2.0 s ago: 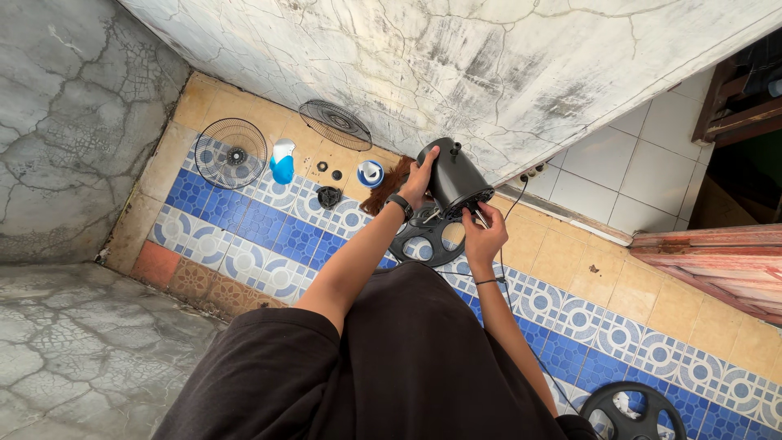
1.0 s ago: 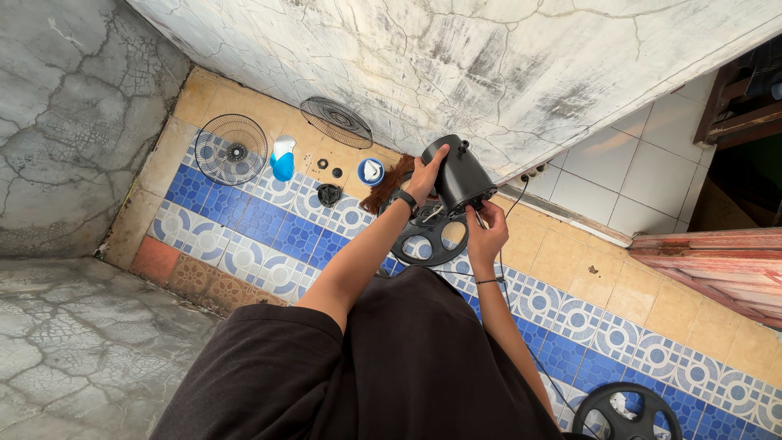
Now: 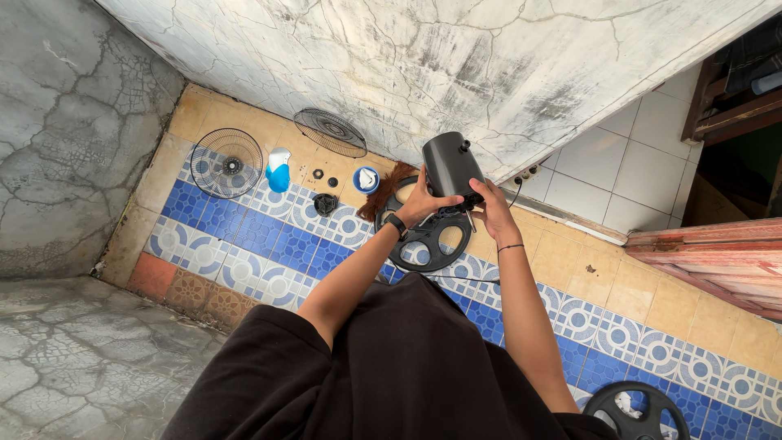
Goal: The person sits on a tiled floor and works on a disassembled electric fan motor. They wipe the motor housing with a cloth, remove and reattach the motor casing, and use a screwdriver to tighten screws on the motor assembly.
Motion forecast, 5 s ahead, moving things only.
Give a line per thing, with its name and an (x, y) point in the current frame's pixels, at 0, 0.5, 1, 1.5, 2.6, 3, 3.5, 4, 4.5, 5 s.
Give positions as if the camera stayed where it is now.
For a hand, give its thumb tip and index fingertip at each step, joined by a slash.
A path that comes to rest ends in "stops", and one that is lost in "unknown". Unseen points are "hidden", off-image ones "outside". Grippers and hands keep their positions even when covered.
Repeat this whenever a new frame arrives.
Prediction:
left hand: (457, 202)/(431, 160) (456, 211)/(435, 165) (460, 185)/(431, 168) (467, 178)/(430, 175) (449, 215)/(421, 166) (438, 228)/(436, 148) (439, 221)/(441, 147) (445, 148)/(421, 146) (462, 161)/(433, 156) (466, 155)/(442, 151)
right hand: (474, 182)/(469, 181) (473, 190)/(468, 188) (457, 207)/(491, 190) (436, 211)/(498, 190) (479, 187)/(473, 190) (484, 183)/(471, 182) (458, 202)/(480, 184) (492, 188)/(471, 202) (480, 193)/(473, 198) (488, 200)/(480, 194)

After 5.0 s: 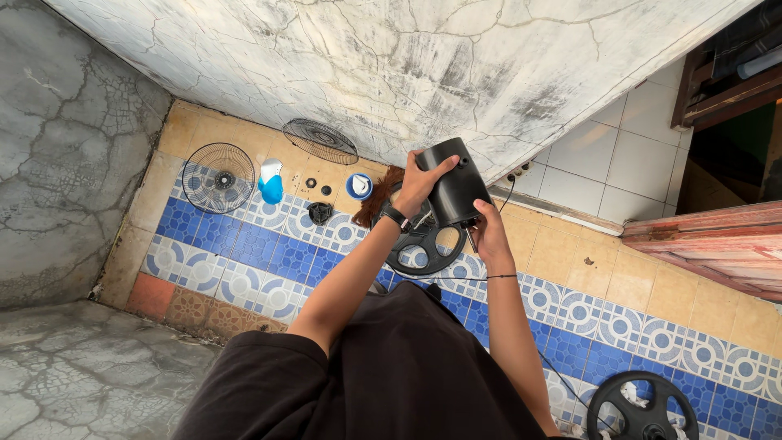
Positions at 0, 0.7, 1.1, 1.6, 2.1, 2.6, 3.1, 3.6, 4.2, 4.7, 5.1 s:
black fan motor assembly: (455, 182) (446, 199) (439, 213) (441, 223) (453, 228) (455, 196) (448, 201) (464, 222) (467, 247) (447, 252) (448, 248)
left hand: (454, 160)/(430, 156) (425, 176)/(418, 180) (407, 196)/(423, 205) (402, 208)/(435, 209) (412, 222)/(435, 196) (440, 203)/(440, 158) (443, 217)/(424, 179) (454, 241)/(463, 202) (487, 257)/(482, 202) (479, 269)/(478, 215) (479, 264)/(465, 226)
right hand: (479, 203)/(471, 197) (443, 232)/(475, 194) (433, 255)/(473, 195) (458, 245)/(512, 214) (471, 235)/(489, 217) (463, 211)/(485, 185) (443, 220)/(465, 203) (460, 224)/(467, 194) (478, 212)/(483, 191) (485, 201)/(489, 198) (490, 235)/(506, 202)

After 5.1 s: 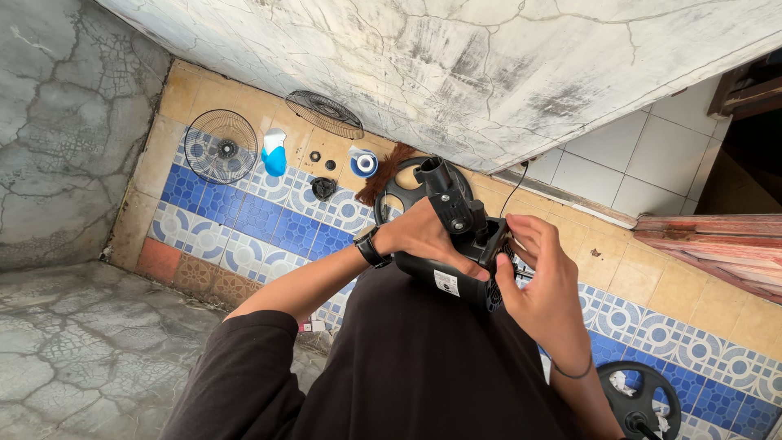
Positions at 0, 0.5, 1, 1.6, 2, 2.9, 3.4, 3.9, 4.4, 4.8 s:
black fan motor assembly: (452, 263) (458, 262) (453, 259) (442, 260) (454, 260) (445, 252) (433, 246) (458, 231) (465, 238) (472, 241)
left hand: (483, 284)/(471, 239) (473, 281)/(494, 229) (477, 268)/(483, 228) (466, 270)/(459, 235) (468, 295)/(470, 241) (450, 286)/(451, 219) (433, 261)/(427, 214) (436, 257)/(433, 202) (439, 264)/(448, 206) (440, 251)/(448, 185)
right hand: (497, 255)/(517, 219) (473, 307)/(510, 221) (475, 296)/(498, 218) (454, 302)/(488, 219) (454, 312)/(486, 227) (454, 298)/(474, 218) (458, 287)/(481, 205) (496, 229)/(468, 222) (511, 237)/(478, 234) (511, 245)/(478, 217)

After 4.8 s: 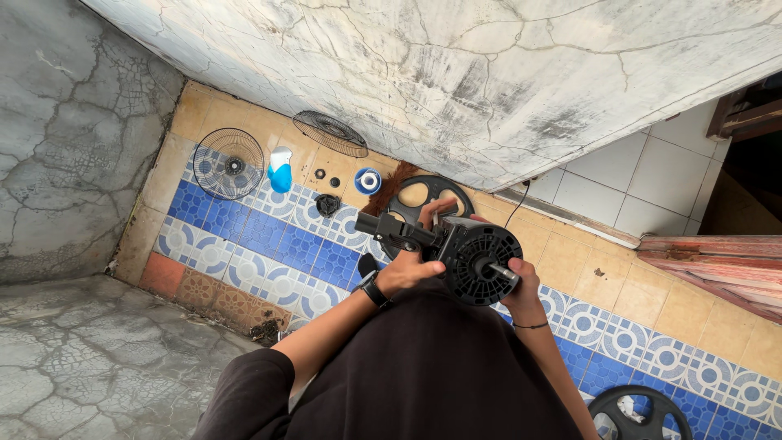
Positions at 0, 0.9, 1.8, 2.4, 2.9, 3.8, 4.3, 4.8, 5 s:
black fan motor assembly: (474, 258) (471, 262) (468, 256) (478, 244) (489, 238) (525, 231) (537, 229) (543, 229) (544, 229)
left hand: (442, 268)/(450, 203) (445, 280)/(467, 232) (449, 235)/(454, 219) (454, 248)/(451, 214) (454, 270)/(454, 203) (462, 234)/(447, 248) (479, 249)/(456, 257) (485, 259)/(477, 288) (491, 275)/(463, 289)
right hand: (513, 263)/(480, 234) (509, 287)/(494, 211) (493, 287)/(492, 224) (506, 262)/(487, 242) (514, 273)/(526, 202) (572, 249)/(553, 198) (591, 237)/(557, 198) (610, 242)/(560, 196) (614, 242)/(565, 200)

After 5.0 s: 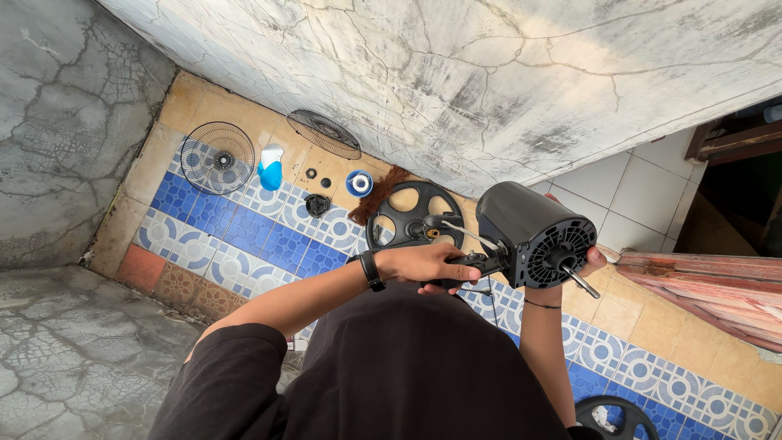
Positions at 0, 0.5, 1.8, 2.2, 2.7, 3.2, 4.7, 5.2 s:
black fan motor assembly: (533, 233) (535, 234) (557, 234) (554, 229) (534, 225) stops
left hand: (480, 276)/(453, 289) (478, 288)/(452, 287) (456, 236)/(437, 257) (455, 234)/(445, 239) (483, 254)/(467, 268) (487, 244)/(456, 264) (477, 252)/(477, 245) (482, 253)/(486, 241)
right hand: (599, 249)/(553, 206) (600, 254)/(553, 211) (610, 262)/(586, 232) (609, 247)/(586, 213) (590, 233)/(561, 202) (592, 234)/(561, 185) (585, 244)/(591, 175) (581, 236)/(604, 161)

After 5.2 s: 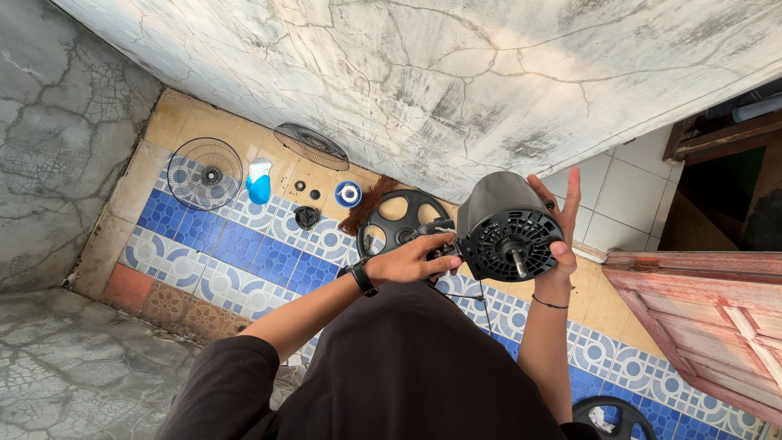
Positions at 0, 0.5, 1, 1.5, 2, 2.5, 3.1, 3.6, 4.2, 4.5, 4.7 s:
black fan motor assembly: (507, 226) (509, 229) (460, 208) (457, 208) (448, 213) (452, 212) (453, 219) (437, 210) stops
left hand: (460, 261)/(465, 249) (461, 255)/(454, 257) (424, 223)/(433, 225) (417, 222)/(424, 218) (409, 201)/(421, 199) (437, 204)/(433, 196) (442, 214)/(436, 203) (434, 218)/(412, 199) (450, 215)/(428, 181) (446, 214)/(429, 194) (447, 213)/(427, 194)
right hand: (553, 241)/(575, 168) (558, 232)/(553, 183) (476, 207)/(499, 169) (449, 216)/(486, 167) (433, 229)/(468, 177) (435, 231)/(472, 183) (426, 242)/(471, 191) (438, 247)/(453, 172) (438, 245)/(475, 191) (437, 246)/(467, 204) (439, 245)/(469, 209)

